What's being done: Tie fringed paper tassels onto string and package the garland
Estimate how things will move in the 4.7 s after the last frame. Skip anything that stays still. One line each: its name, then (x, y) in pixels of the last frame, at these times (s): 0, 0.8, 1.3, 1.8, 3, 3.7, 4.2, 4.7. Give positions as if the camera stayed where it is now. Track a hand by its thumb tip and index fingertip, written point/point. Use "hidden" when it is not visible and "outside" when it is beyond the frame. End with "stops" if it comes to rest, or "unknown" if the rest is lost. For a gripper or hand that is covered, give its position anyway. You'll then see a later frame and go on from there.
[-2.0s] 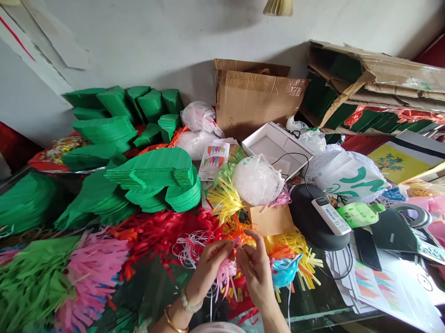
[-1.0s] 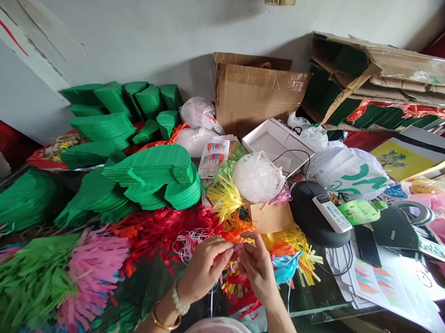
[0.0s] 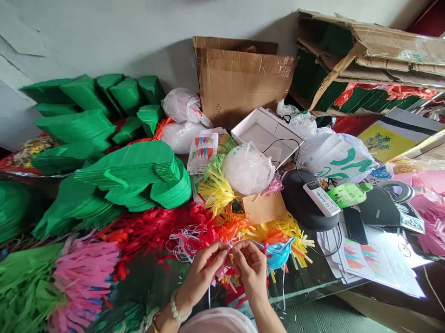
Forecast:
pink paper tassel: (226, 262) (225, 260) (238, 260) (232, 264) (231, 265) (227, 256) (233, 238) (229, 262)
right hand: (234, 248)/(234, 255) (232, 256)/(229, 256) (229, 248)/(228, 252) (233, 251)/(236, 260) (229, 255)/(225, 253) (234, 247)/(233, 247) (233, 248)/(233, 246) (233, 248)/(236, 244)

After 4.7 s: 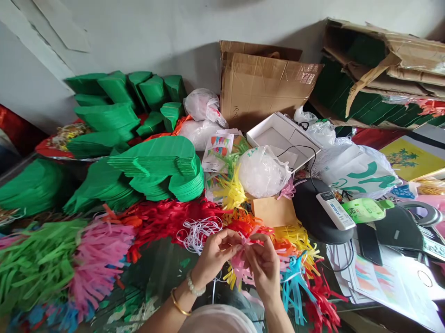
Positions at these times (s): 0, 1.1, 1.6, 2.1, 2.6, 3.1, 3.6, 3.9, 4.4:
pink paper tassel: (243, 259) (238, 259) (241, 266) (238, 266) (242, 264) (240, 265) (259, 288) (290, 280) (290, 280)
white string: (200, 234) (199, 234) (199, 234) (200, 233) (200, 235) (198, 238) (210, 247) (212, 245) (215, 235)
left hand: (245, 246)/(242, 244) (239, 243)/(237, 234) (242, 249)/(241, 239) (242, 246)/(243, 242) (246, 247)/(243, 246) (240, 243)/(241, 248) (204, 222)/(205, 222) (216, 232)/(218, 233) (252, 200)/(253, 205)
right hand: (247, 246)/(249, 243) (248, 249)/(251, 257) (249, 250)/(252, 256) (247, 244)/(246, 250) (246, 248)/(244, 251) (245, 248)/(244, 249) (265, 250)/(265, 245) (262, 252)/(260, 236) (260, 233)/(259, 240)

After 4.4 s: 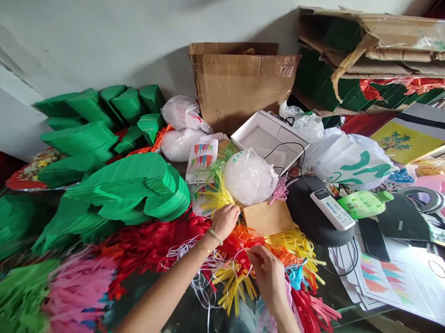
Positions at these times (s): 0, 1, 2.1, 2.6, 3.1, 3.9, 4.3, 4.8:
yellow paper tassel: (218, 198) (223, 294) (219, 280) (211, 280) (217, 279) (225, 294) (224, 318) (229, 308)
white string: (197, 264) (172, 270) (170, 272) (165, 276) (166, 276) (176, 274) (177, 269) (197, 257)
left hand: (239, 213)/(241, 218) (221, 263)/(225, 263) (220, 257)/(225, 260) (215, 256)/(219, 259) (221, 265)/(225, 270) (138, 247)/(146, 246) (216, 286)/(219, 295) (217, 188)/(222, 192)
right hand: (249, 253)/(249, 261) (235, 260)/(231, 259) (239, 265)/(235, 251) (236, 267)/(236, 262) (233, 266)/(234, 260) (247, 292)/(252, 300) (218, 292)/(217, 280) (242, 260)/(244, 268)

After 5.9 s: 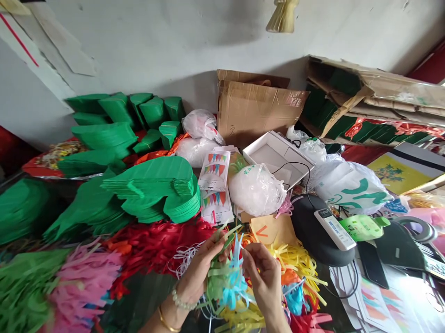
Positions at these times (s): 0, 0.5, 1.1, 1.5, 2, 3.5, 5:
light green paper tassel: (220, 273) (227, 293) (228, 293) (227, 292) (228, 290) (225, 282) (214, 332)
blue paper tassel: (234, 278) (240, 285) (236, 291) (239, 280) (236, 288) (267, 301) (267, 301)
white string: (191, 265) (194, 264) (193, 264) (192, 264) (192, 264) (192, 264) (195, 279)
left hand: (226, 239)/(226, 245) (234, 252)/(231, 259) (237, 259)/(236, 254) (235, 251)/(230, 262) (237, 255)/(232, 262) (230, 259)/(231, 257) unknown
right hand: (243, 251)/(243, 259) (239, 254)/(239, 262) (243, 255)/(240, 258) (245, 260)/(248, 254) (243, 259)/(248, 253) (244, 265)/(243, 255) outside

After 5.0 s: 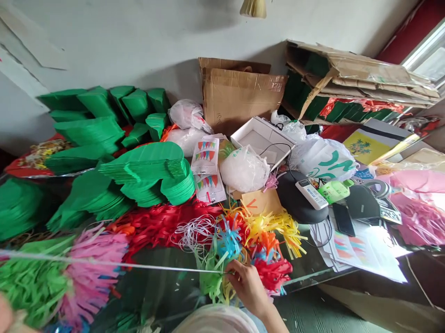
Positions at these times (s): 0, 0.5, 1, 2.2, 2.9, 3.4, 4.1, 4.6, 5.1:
pink paper tassel: hidden (275, 289) (316, 250) stops
light green paper tassel: (214, 276) (255, 275) (300, 257) stops
orange paper tassel: (233, 220) (233, 220) (233, 220) (233, 220) (241, 214) (232, 218) (227, 209) (214, 223) (233, 227)
white string: (195, 238) (198, 239) (203, 241) (217, 229) (211, 226) (209, 233) (215, 242) (226, 243) (217, 224)
right hand: (231, 273)/(226, 277) (288, 268)/(283, 271) (274, 258)/(268, 240) (256, 262)/(250, 262) (260, 241)/(259, 251) (256, 232)/(255, 238) (261, 233)/(258, 238) (258, 222)/(255, 229) (252, 225)/(250, 231)

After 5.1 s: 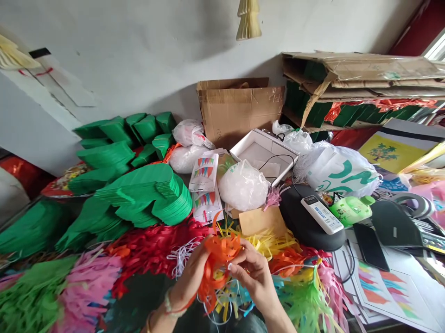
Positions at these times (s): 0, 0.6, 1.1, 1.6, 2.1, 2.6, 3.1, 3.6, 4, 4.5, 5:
orange paper tassel: (219, 259) (225, 268) (231, 267) (234, 269) (233, 255) (230, 253) (233, 256) (235, 254) (236, 251) (248, 256) (237, 289)
left hand: (213, 245)/(219, 242) (218, 246)/(221, 242) (225, 251)/(234, 247) (235, 257)/(241, 252) (237, 260)/(241, 254) (234, 258)/(237, 257) (236, 260)/(242, 264) (235, 262)/(236, 250) (241, 264)/(242, 265) (242, 274)/(247, 275) (242, 265)/(249, 272)
right hand: (230, 265)/(229, 272) (239, 264)/(228, 259) (250, 258)/(248, 264) (243, 256)/(242, 260) (244, 255)/(244, 262) (243, 257)/(241, 261) (244, 256)/(242, 259) (247, 259)/(245, 261) (253, 267)/(249, 266) stops

